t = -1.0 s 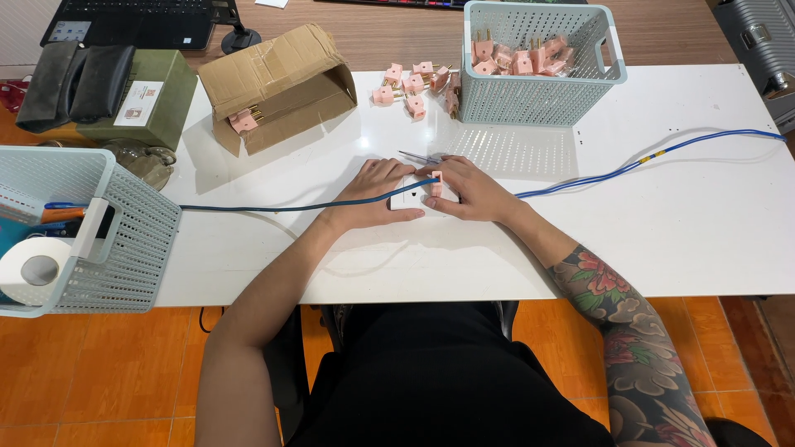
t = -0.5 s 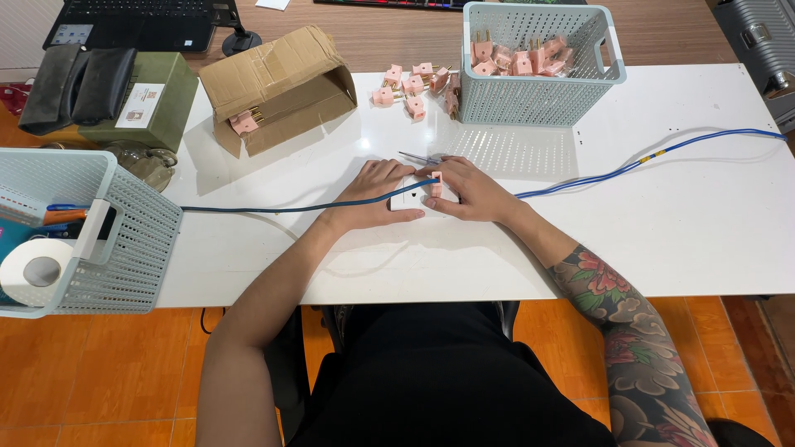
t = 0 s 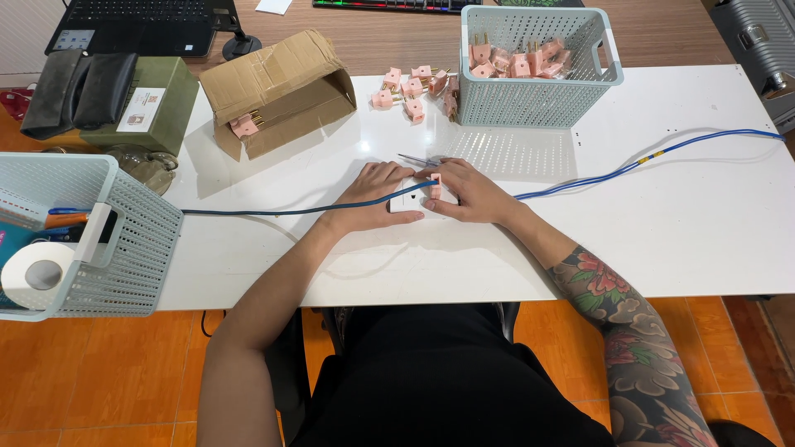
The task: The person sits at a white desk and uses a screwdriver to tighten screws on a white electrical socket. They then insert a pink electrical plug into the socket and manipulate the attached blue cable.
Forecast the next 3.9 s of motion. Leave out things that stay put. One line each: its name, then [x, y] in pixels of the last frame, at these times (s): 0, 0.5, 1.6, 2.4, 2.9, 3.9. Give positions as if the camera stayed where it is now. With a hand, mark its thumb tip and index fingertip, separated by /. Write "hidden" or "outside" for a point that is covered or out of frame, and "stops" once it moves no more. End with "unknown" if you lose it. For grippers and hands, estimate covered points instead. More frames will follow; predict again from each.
pink plug with blue cable: [435, 186] [435, 186] [435, 186] [435, 181] [436, 174] [408, 158]
left hand: [424, 219]/[416, 175] [424, 219]/[417, 175] [424, 219]/[416, 174] [421, 211]/[416, 172] [420, 209]/[415, 169] [388, 158]/[393, 150]
right hand: [422, 207]/[422, 183] [422, 206]/[422, 183] [421, 207]/[420, 183] [430, 185]/[431, 179] [434, 177]/[432, 168] [411, 199]/[423, 138]

